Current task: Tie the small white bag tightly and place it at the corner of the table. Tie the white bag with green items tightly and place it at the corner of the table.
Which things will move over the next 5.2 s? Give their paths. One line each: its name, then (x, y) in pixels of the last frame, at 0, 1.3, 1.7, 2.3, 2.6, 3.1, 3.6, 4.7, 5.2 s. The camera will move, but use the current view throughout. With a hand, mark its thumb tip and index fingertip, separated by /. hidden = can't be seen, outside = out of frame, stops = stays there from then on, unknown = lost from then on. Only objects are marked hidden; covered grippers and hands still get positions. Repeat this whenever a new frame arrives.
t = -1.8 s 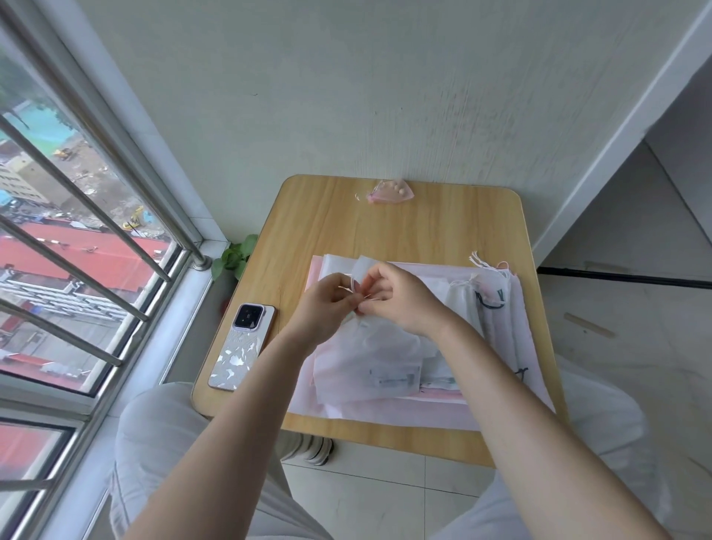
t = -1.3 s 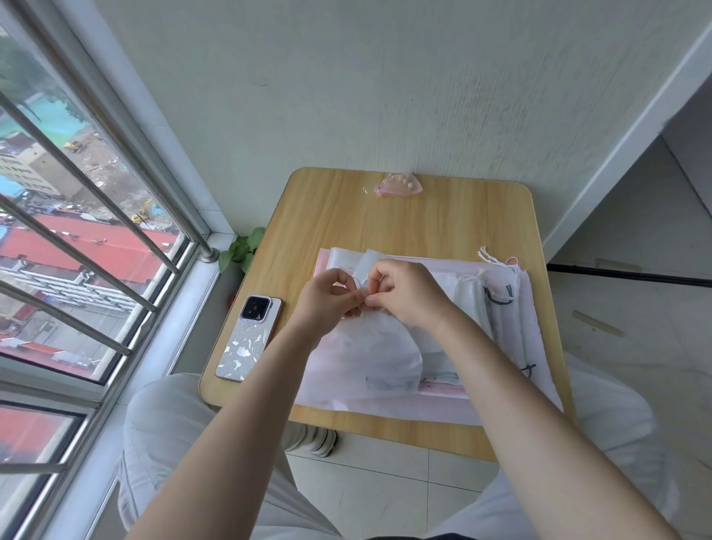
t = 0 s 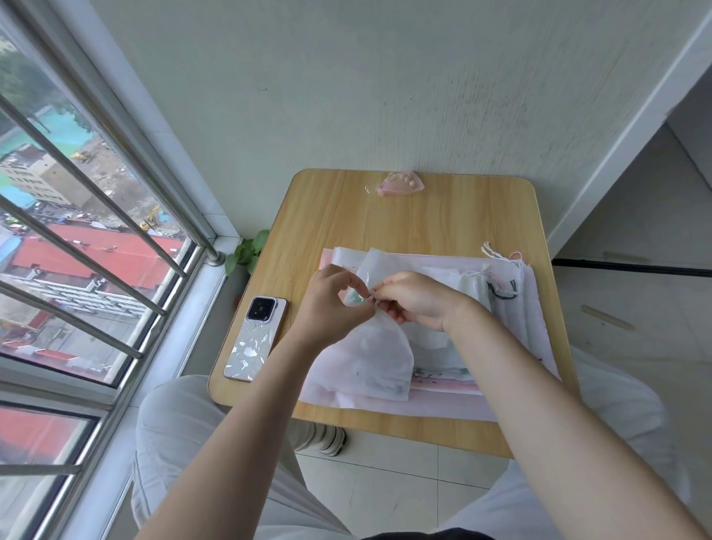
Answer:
small white drawstring bag with gray packet: (365, 352) (373, 303) (381, 167) (372, 191) stops
white drawstring bag with green packet: (427, 336) (427, 336) (427, 336) (413, 302) (402, 302) (361, 320) (377, 347) (371, 348) (364, 345)
left hand: (372, 305)/(368, 298) (360, 237)/(351, 240) (349, 193)/(349, 203) (386, 262)/(378, 233) (365, 257)/(364, 243) (342, 279)/(347, 286) (338, 265)/(349, 275) (305, 275)/(313, 284) (354, 267)/(361, 277)
right hand: (374, 296)/(370, 303) (387, 272)/(404, 267) (402, 175)/(404, 156) (434, 262)/(423, 261) (433, 263)/(423, 262) (367, 263)/(380, 239) (369, 296)/(373, 296) (422, 282)/(439, 275) (356, 253)/(368, 266)

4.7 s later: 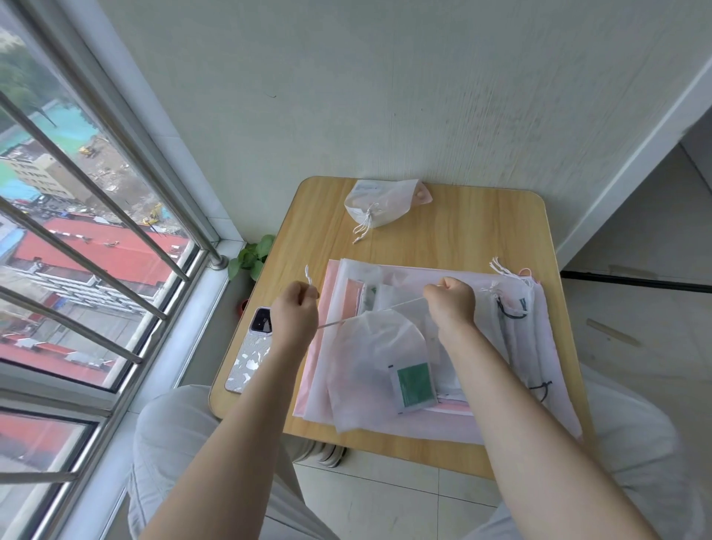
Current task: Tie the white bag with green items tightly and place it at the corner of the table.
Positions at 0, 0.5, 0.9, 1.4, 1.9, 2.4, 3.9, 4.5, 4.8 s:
left hand: (310, 289)/(318, 297) (361, 283)/(369, 295) (367, 274)/(380, 296) (350, 270)/(355, 273) (353, 265)/(365, 271) (341, 272)/(343, 287) (380, 312)/(372, 319) (370, 296)/(380, 303) (371, 300)/(375, 316)
right hand: (430, 299)/(448, 293) (364, 269)/(377, 283) (376, 247)/(360, 237) (366, 296)/(368, 298) (350, 290)/(373, 290) (384, 286)/(381, 297) (387, 321)/(379, 315) (370, 314)/(371, 302) (382, 283)/(375, 278)

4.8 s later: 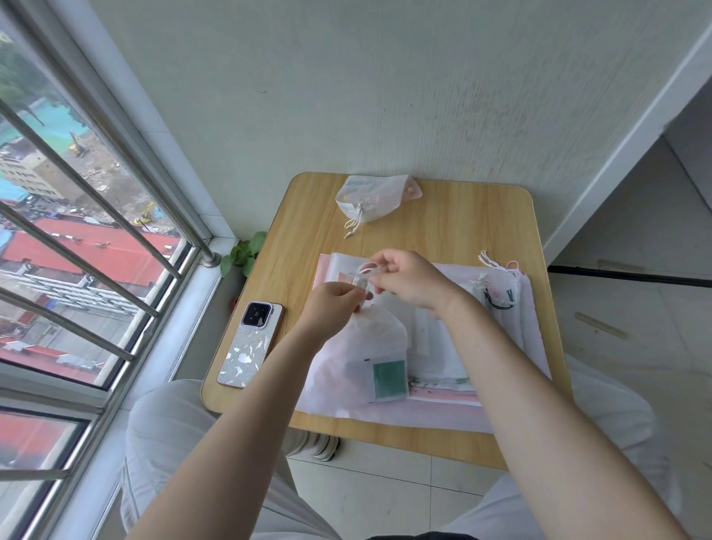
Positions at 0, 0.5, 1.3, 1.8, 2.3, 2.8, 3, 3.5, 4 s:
white drawstring bag with green packet: (358, 359) (359, 358) (362, 359) (363, 358) (361, 356) (363, 354) (363, 346) (377, 329) (377, 184)
left hand: (361, 292)/(365, 308) (358, 289)/(362, 305) (365, 292)/(346, 288) (362, 304)/(359, 299) (368, 305)/(364, 302) (366, 292)/(364, 298) (342, 298)/(336, 307) (369, 270)/(356, 269) (342, 214)/(341, 218)
right hand: (371, 275)/(365, 270) (362, 298)/(364, 293) (365, 302)/(372, 298) (373, 297)/(366, 300) (370, 300)/(373, 307) (376, 300)/(374, 296) (394, 287)/(395, 288) (372, 275)/(387, 272) (403, 190)/(403, 169)

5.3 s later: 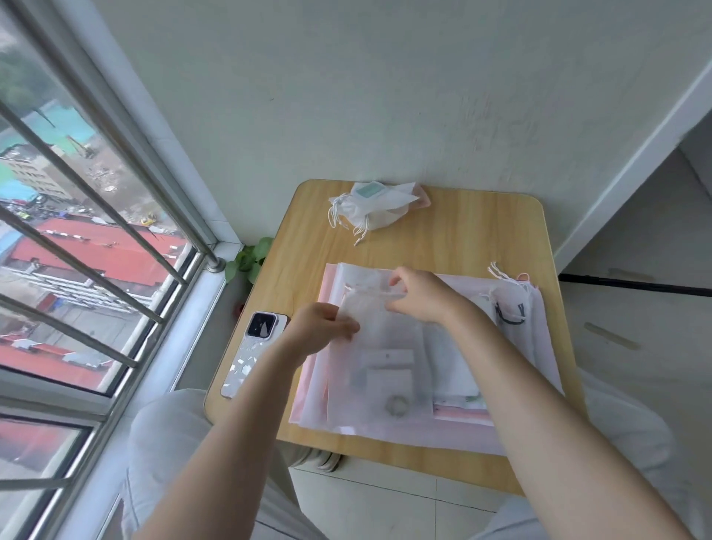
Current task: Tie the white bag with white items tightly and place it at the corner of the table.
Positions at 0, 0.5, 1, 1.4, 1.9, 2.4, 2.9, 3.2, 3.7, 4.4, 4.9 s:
white drawstring bag with white items: (380, 362) (369, 373) (387, 385) (386, 389) (389, 391) (380, 385) (373, 385) (377, 391) (377, 387) (381, 380) (384, 380)
left hand: (357, 327)/(352, 331) (302, 292)/(304, 299) (303, 299)/(313, 313) (309, 303)/(309, 316) (320, 237)/(342, 239) (373, 314)/(369, 321) (367, 298)/(374, 309) (386, 319)/(394, 329) (379, 304)/(386, 323) (378, 294)/(382, 310) (376, 317)/(372, 313)
right hand: (385, 303)/(388, 285) (380, 287)/(413, 304) (424, 279)/(436, 290) (415, 294)/(424, 298) (346, 319)/(352, 316) (360, 301)/(363, 308) (392, 287)/(380, 287) (376, 250)/(363, 250) (385, 282)/(381, 293) (386, 298)/(393, 308) (384, 310)/(385, 313)

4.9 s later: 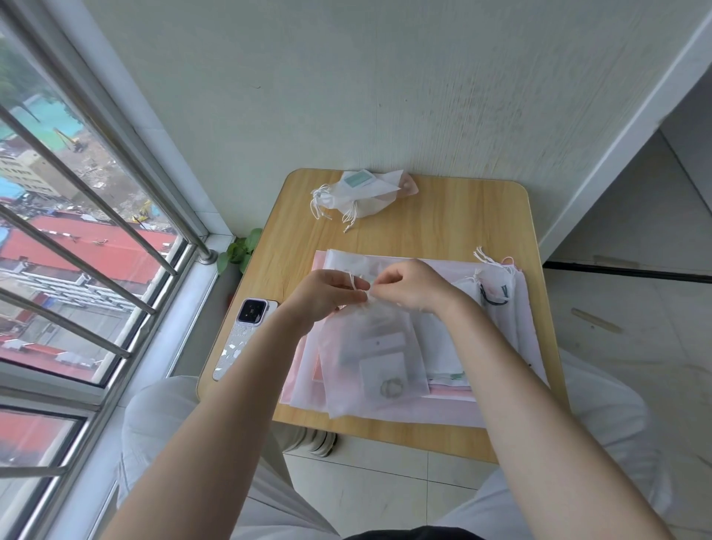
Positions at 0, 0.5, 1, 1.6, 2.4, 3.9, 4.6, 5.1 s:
left hand: (364, 299)/(360, 295) (363, 287)/(363, 283) (360, 289)/(356, 292) (343, 296)/(342, 308) (355, 291)/(359, 300) (356, 285)/(362, 300) (357, 285)/(355, 301) (360, 283)/(355, 293)
right hand: (371, 292)/(373, 294) (361, 293)/(359, 293) (387, 281)/(390, 287) (384, 280)/(390, 277) (369, 303)/(371, 301) (356, 289)/(356, 286) (368, 295)/(373, 289) (360, 294)/(373, 288)

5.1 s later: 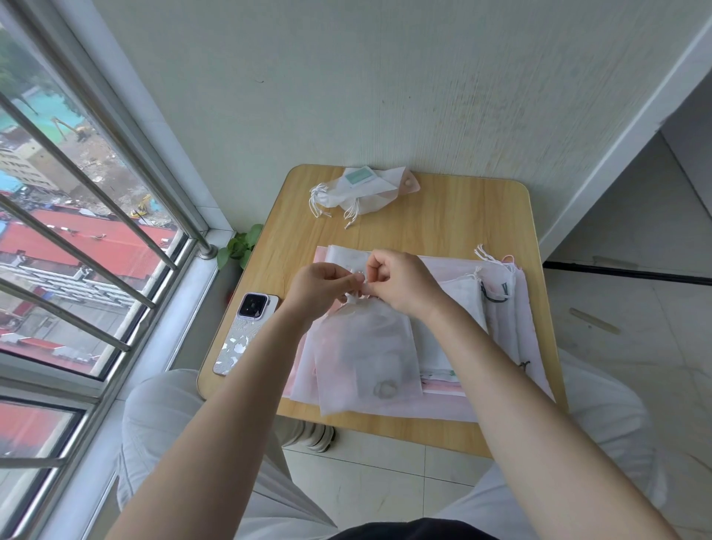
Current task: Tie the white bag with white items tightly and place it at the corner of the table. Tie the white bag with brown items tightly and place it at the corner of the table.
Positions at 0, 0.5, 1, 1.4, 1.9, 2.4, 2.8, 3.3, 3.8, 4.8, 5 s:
white drawstring bag with white items: (365, 354) (371, 358) (369, 356) (368, 353) (366, 353) (369, 348) (371, 346) (374, 242) (365, 184) stops
white drawstring bag with brown item: hidden hidden (432, 342) (432, 342) (432, 342) (432, 342) (432, 342) (432, 342) (432, 342) (411, 329) (406, 318)
left hand: (361, 278)/(356, 288) (370, 287)/(363, 295) (368, 295)/(349, 282) (365, 294)/(354, 287) (374, 291)/(363, 292) (349, 287)/(342, 301) (371, 297)/(361, 274) (343, 207)/(336, 215) (355, 229)/(352, 235) (379, 280)/(373, 277) (363, 274)/(356, 279)
right hand: (361, 289)/(374, 284) (369, 285)/(363, 287) (372, 289)/(375, 298) (375, 286)/(378, 293) (371, 286)/(374, 296) (377, 278)/(385, 284) (373, 270)/(378, 273) (409, 214)/(407, 221) (388, 212)/(386, 220) (420, 281)/(404, 284) (429, 278)/(416, 277)

